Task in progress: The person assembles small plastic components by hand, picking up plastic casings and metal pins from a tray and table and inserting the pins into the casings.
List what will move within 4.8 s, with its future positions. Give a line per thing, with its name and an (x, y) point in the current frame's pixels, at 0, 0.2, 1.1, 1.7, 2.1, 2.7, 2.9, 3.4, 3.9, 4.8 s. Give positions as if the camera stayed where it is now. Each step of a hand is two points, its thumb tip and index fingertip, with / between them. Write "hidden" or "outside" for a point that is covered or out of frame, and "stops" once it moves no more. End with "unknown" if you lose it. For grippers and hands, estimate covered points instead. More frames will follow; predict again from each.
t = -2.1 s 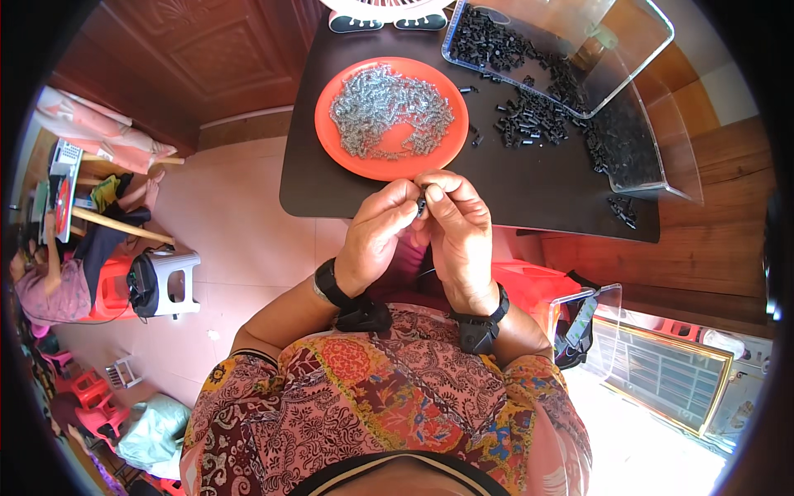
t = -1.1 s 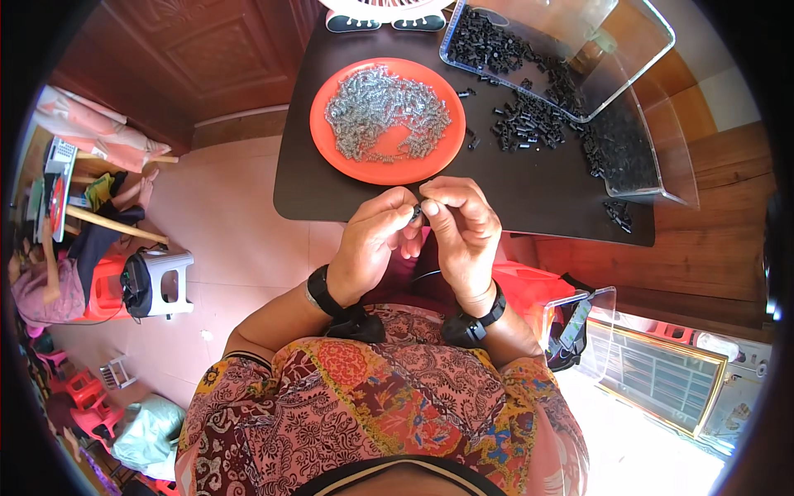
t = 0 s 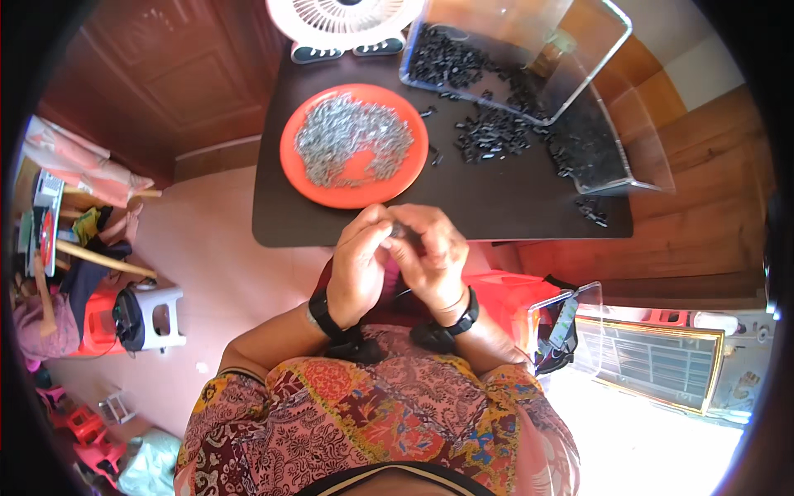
black plastic casing: (426, 113) (426, 113) (420, 109) (452, 156) (448, 266) (408, 331) (419, 324) (411, 317) (373, 275) (298, 182)
left hand: (384, 226)/(397, 232) (381, 228)/(393, 236) (341, 221)/(358, 227) (362, 232)/(376, 241) (388, 271)/(401, 276) (370, 295)/(402, 277) (390, 304)/(414, 291) (393, 301)/(412, 300) (357, 263)/(375, 266) (288, 182)/(305, 186)
right hand: (386, 237)/(397, 218) (387, 244)/(396, 223) (431, 112)/(427, 104) (456, 168)/(449, 148) (446, 269)/(447, 241) (406, 344)/(412, 328) (414, 339)/(424, 320) (405, 322)/(411, 310) (372, 284)/(371, 265) (380, 160)/(378, 151)

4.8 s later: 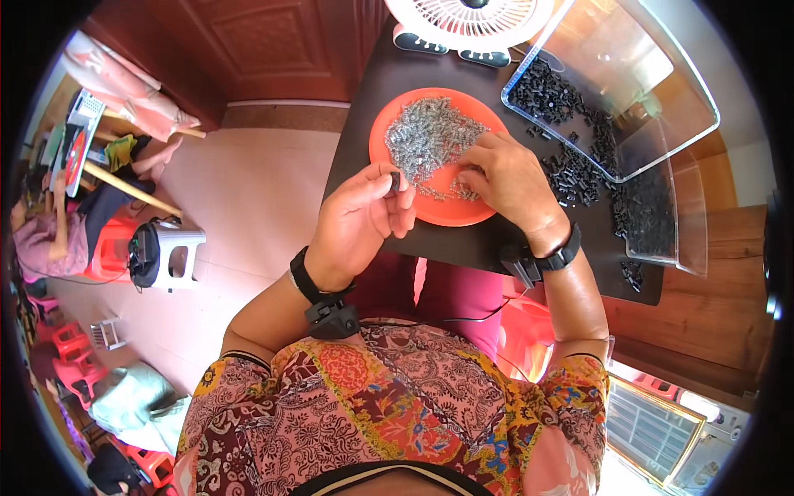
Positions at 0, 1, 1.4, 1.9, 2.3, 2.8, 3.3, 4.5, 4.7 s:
black plastic casing: (395, 181) (457, 183) (454, 185) (444, 179) (442, 167) (479, 150) (519, 139) (515, 150) (513, 147)
black plastic insert: hidden hidden hidden hidden hidden (526, 116) (533, 125) (521, 141) (519, 136)
left hand: (382, 177)/(398, 186) (450, 178)/(458, 189) (446, 179)/(457, 188) (435, 173)/(446, 181) (435, 159)/(442, 172) (473, 138)/(481, 154) (512, 130)/(519, 145) (506, 138)/(513, 155) (507, 135)/(509, 152)
right hand: (468, 175)/(468, 165) (477, 169)/(471, 174) (466, 183)/(467, 181) (467, 186)/(471, 165) (536, 130)/(534, 125) (532, 126)/(528, 118) (542, 129)/(534, 115) (523, 143)/(520, 130) (523, 139)/(518, 128)

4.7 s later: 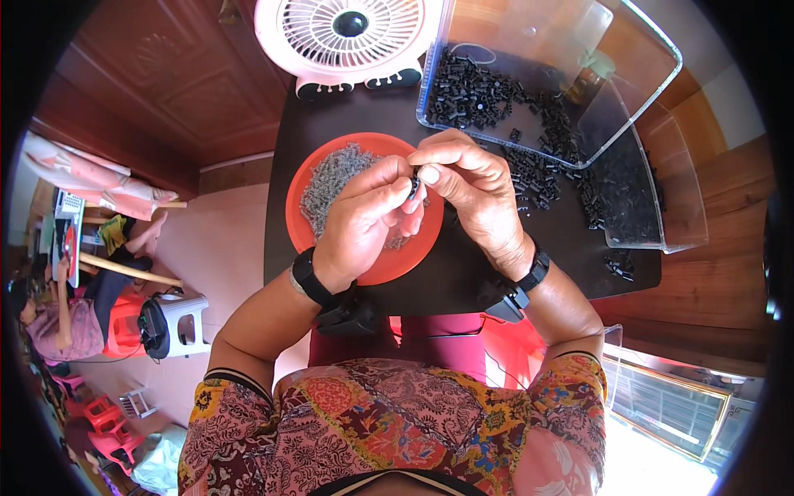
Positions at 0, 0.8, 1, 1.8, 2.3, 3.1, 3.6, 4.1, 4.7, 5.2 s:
left hand: (400, 177)/(412, 194) (395, 174)/(412, 189) (395, 173)/(411, 189) (404, 179)/(409, 200) (398, 170)/(410, 185) (405, 179)/(416, 191) (396, 174)/(412, 189) (360, 143)/(375, 153) (302, 170)/(324, 185) (286, 248)/(303, 255)
right hand: (424, 173)/(413, 164) (422, 174)/(415, 163) (422, 174)/(414, 161) (422, 178)/(416, 170) (422, 174)/(415, 156) (412, 204)/(424, 178) (406, 203)/(420, 174) (684, 136)/(701, 131) (486, 139)/(481, 133) (477, 139)/(472, 134)

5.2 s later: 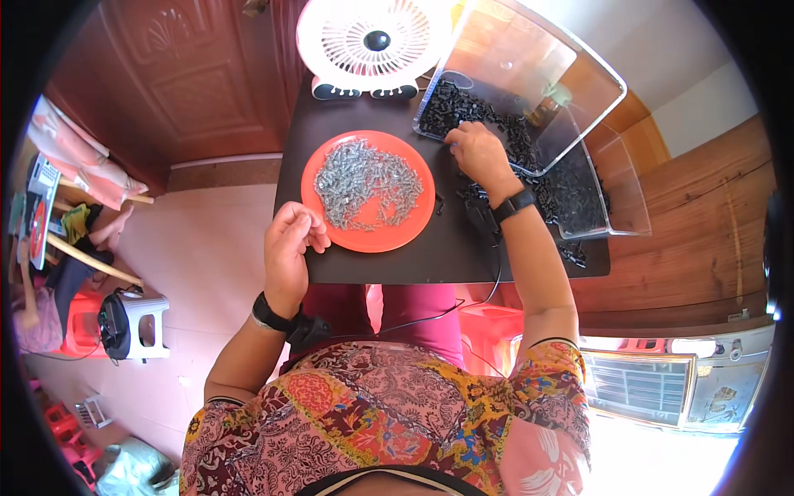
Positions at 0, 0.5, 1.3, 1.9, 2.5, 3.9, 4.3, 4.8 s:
black plastic casing: hidden hidden hidden hidden (386, 212) (338, 221) (319, 219) (317, 225)
left hand: (302, 213)/(313, 223) (307, 226)/(319, 234) (306, 227)/(319, 235) (306, 229)/(318, 238) (342, 225)/(349, 232) (329, 219)/(342, 225) (312, 216)/(323, 223) (310, 223)/(317, 233)
right hand: (455, 147)/(451, 143) (437, 169)/(437, 164) (466, 161)/(467, 160) (447, 187)/(448, 180) (395, 211)/(385, 201) (369, 215)/(366, 203) (366, 210)/(363, 207) (386, 204)/(384, 198)

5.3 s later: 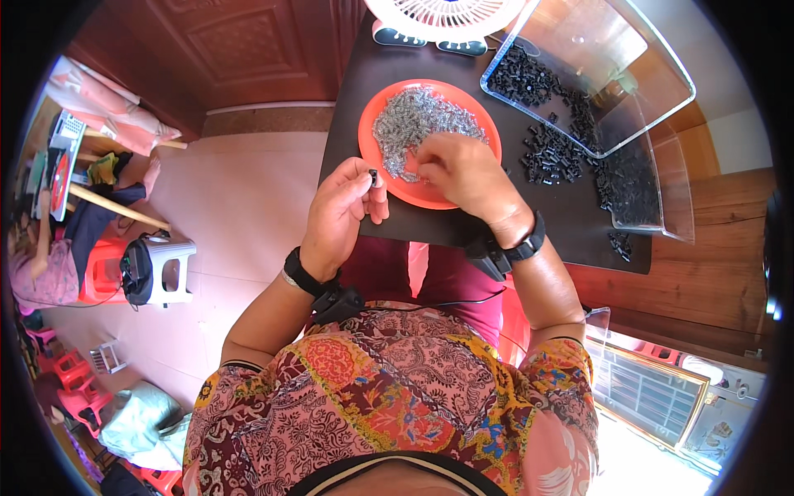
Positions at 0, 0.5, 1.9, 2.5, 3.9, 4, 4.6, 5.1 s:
black plastic casing: (373, 177) (406, 178) (375, 180) (390, 192) (417, 215) (417, 216) (415, 192) hidden
left hand: (366, 175)/(376, 183) (396, 173)/(409, 183) (367, 179)/(381, 185) (382, 188)/(392, 199) (412, 207)/(427, 215) (411, 208)/(427, 215) (407, 187)/(416, 194) (391, 188)/(413, 177)
right hand: (426, 169)/(425, 164) (423, 164)/(418, 164) (500, 166)/(500, 155) (522, 157)/(524, 158) (428, 211)/(428, 206) (430, 212)/(431, 209) (417, 220)/(421, 168) (408, 215)/(409, 184)

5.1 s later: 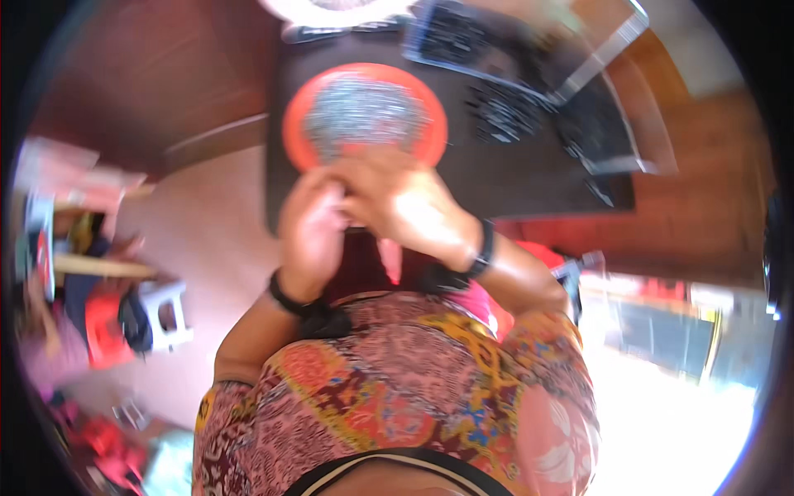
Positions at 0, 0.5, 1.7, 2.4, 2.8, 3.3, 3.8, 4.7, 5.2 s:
black plastic casing: hidden hidden hidden (435, 127) (382, 166) (339, 185) (315, 183) (340, 181) (339, 181)
left hand: (323, 186)/(344, 168) (272, 176)/(301, 155) (285, 188)/(300, 195) (307, 191)/(325, 193) (354, 173)/(377, 174) (327, 185)/(345, 190) (303, 184)/(319, 191) (329, 179)/(344, 187) (330, 182)/(350, 177)
right hand: (344, 208)/(335, 178) (314, 205)/(320, 181) (519, 97)/(517, 91) (442, 138)/(438, 121) (387, 180)/(380, 153) (367, 180)/(362, 156) (358, 164)/(357, 160) (360, 150)/(352, 149) (349, 188)/(337, 173)

